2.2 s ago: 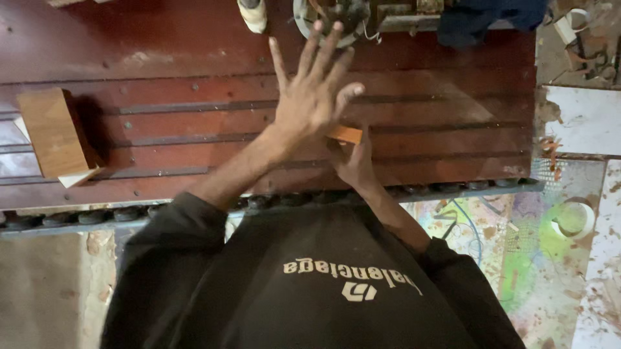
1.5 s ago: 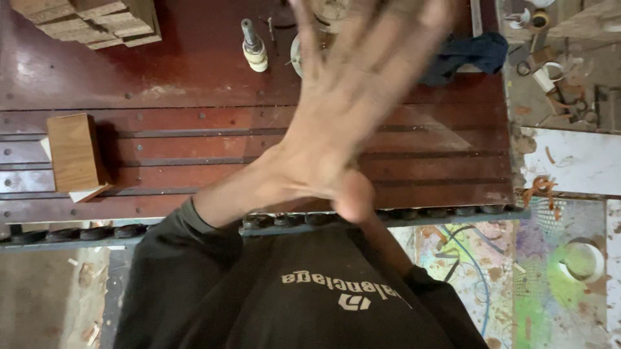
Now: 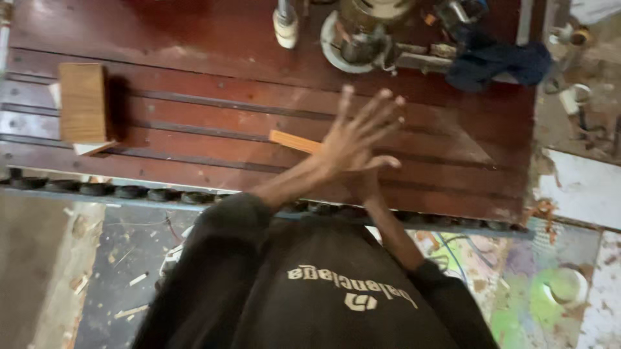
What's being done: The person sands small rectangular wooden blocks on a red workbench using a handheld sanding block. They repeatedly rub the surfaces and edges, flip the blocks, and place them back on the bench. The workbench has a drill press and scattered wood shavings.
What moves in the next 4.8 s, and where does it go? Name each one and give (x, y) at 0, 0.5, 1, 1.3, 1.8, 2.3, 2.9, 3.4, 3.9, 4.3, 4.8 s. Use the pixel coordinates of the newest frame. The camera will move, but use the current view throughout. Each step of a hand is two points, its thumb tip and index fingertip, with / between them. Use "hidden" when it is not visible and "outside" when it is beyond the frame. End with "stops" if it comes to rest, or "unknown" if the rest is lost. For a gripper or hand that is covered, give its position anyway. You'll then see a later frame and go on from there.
brown wooden block: (309, 146) (337, 161) (304, 160) (293, 151) (285, 167) (281, 155) (302, 166) (290, 159) (264, 150) (307, 163) (288, 162)
left hand: (402, 169)/(408, 122) (385, 139)/(370, 71) (302, 126)/(303, 99) (291, 105)/(286, 79) (372, 210)/(389, 155) (361, 186)/(364, 132) (377, 196)/(401, 114) (280, 121)/(266, 89) (315, 137)/(319, 92) (316, 145)/(308, 100) (269, 119)/(283, 105)
right hand: (335, 166)/(344, 144) (315, 160)/(327, 150) (313, 166)/(320, 155) (296, 161)/(309, 150) (304, 177)/(314, 167) (300, 179)/(310, 170) (297, 178)/(310, 170) (295, 168)/(307, 161) (300, 167)/(311, 159) (297, 168)/(307, 159) (293, 172)/(302, 163)

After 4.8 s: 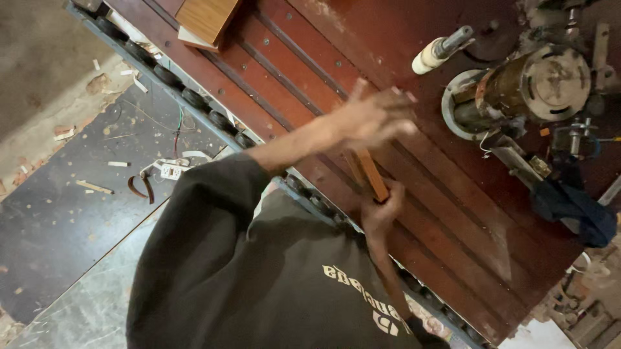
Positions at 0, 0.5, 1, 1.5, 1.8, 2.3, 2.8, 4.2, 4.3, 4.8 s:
brown wooden block: (367, 170) (356, 142) (410, 179) (403, 185) (256, 37) outside stops
brown wooden block: (208, 15) (208, 15) (208, 15) (208, 15) (208, 15) outside (292, 117) (236, 21) stops
light brown wooden block: hidden hidden hidden hidden hidden hidden hidden outside (376, 58) (418, 116)
left hand: (409, 136)/(413, 125) (472, 198)/(512, 155) (533, 152)/(585, 111) (384, 219)/(386, 151) (281, 63)/(245, 21) (238, 15)/outside (268, 139)/(284, 85) outside (386, 65)/outside (409, 180)/(444, 144)
right hand: (366, 181)/(379, 180) (382, 182)/(399, 178) (416, 176)/(437, 165) (418, 182)/(427, 159) (357, 178)/(361, 151) (368, 175)/(372, 168) (332, 115)/(327, 87) (380, 163)/(403, 133) (413, 161)/(433, 110) (452, 134)/(414, 92)

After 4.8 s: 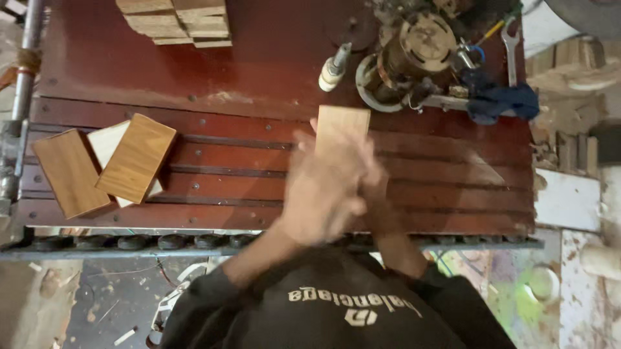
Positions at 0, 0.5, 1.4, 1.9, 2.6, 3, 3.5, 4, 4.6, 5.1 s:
light brown wooden block: (343, 136) (383, 163) (378, 131) (387, 131) (399, 140) (377, 132) (301, 110) (312, 137) (336, 178) (408, 192)
thin brown edge banding strip: hidden hidden hidden hidden hidden (350, 92) (337, 92) (343, 93) (340, 101) (323, 134)
left hand: (373, 197)/(377, 159) (415, 251)/(432, 240) (350, 139)/(345, 123) (351, 140)/(354, 128) (359, 152)/(356, 147) (338, 143)/(337, 139) (285, 88)/(285, 84) (313, 114)/(305, 107) (290, 106)/(287, 102) (226, 205)/(227, 200)
right hand: (377, 134)/(326, 119) (394, 161)/(382, 144) (361, 146)/(367, 116) (365, 145)/(374, 117) (383, 154)/(386, 132) (362, 143)/(363, 128) (293, 118)/(286, 108) (302, 169)/(291, 163) (330, 200)/(329, 174) (389, 206)/(404, 183)

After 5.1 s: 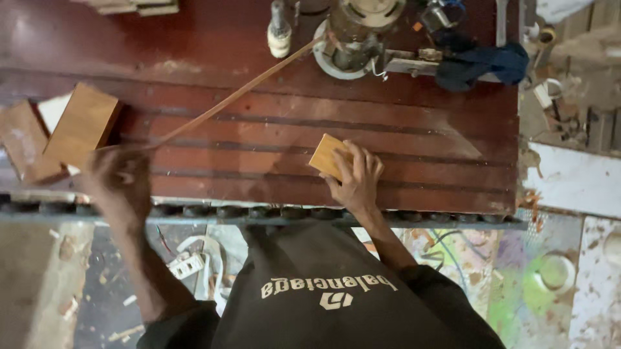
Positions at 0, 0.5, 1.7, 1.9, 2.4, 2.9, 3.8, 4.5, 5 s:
light brown wooden block: (340, 160) (295, 89) (329, 103) (340, 107) (324, 99) (239, 72) (238, 42) (245, 112) (256, 141)
right hand: (320, 174)/(334, 150) (282, 107)/(292, 77) (311, 120)/(316, 91) (323, 124)/(327, 97) (304, 111)/(307, 93) (229, 85)/(223, 76) (284, 155)/(263, 147) (257, 133)/(269, 116) (267, 149)/(270, 131)

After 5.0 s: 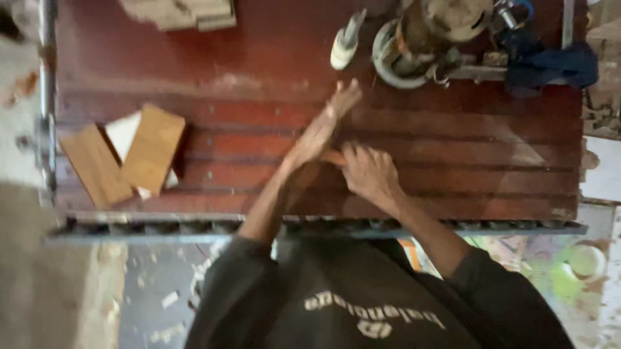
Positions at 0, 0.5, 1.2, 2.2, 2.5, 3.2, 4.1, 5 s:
light brown wooden block: (330, 157) (366, 155) hidden (348, 166) (331, 159) (329, 162) (347, 167) (317, 165)
left hand: (331, 109)/(355, 84) (299, 137)/(299, 97) (541, 192)/(548, 84) (378, 122)/(341, 59) (432, 169)/(425, 114) (424, 158)/(410, 106) (487, 178)/(482, 94) (433, 183)/(437, 127)
right hand: (342, 165)/(345, 147) (357, 163)/(358, 155) (360, 164)/(361, 158) (361, 175)/(372, 160) (354, 179)/(367, 162) (353, 171)/(372, 149) (356, 184)/(359, 165) (334, 191)/(342, 166)

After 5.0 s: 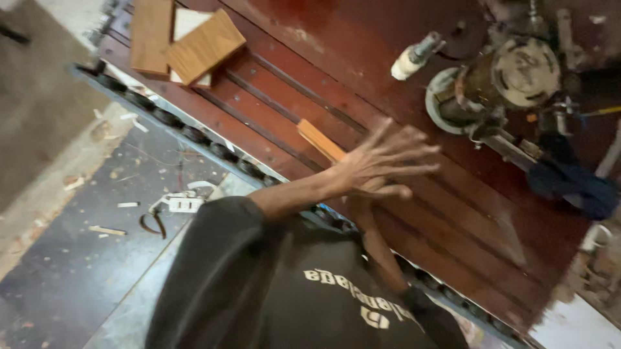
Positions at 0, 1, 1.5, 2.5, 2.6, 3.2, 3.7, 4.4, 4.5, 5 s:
light brown wooden block: (328, 145) (351, 167) (335, 150) (374, 191) (375, 249) (368, 270) (395, 236) (383, 241) (383, 244) (409, 195)
left hand: (418, 202)/(448, 156) (440, 151)/(476, 73) (363, 112)/(365, 90) (372, 182)/(382, 174) (349, 240)/(376, 199) (356, 237)/(360, 243) (352, 257)/(356, 245) (334, 285)/(373, 180) (346, 272)/(385, 186) (410, 190)/(404, 192)
right hand: (329, 177)/(348, 160) (345, 167)/(356, 161) (340, 167)/(354, 162) (375, 201)/(388, 180) (367, 240)/(375, 213) (371, 287)/(382, 255) (406, 232)/(413, 208) (386, 221)/(400, 195) (386, 224)/(399, 197) (379, 200)/(416, 183)

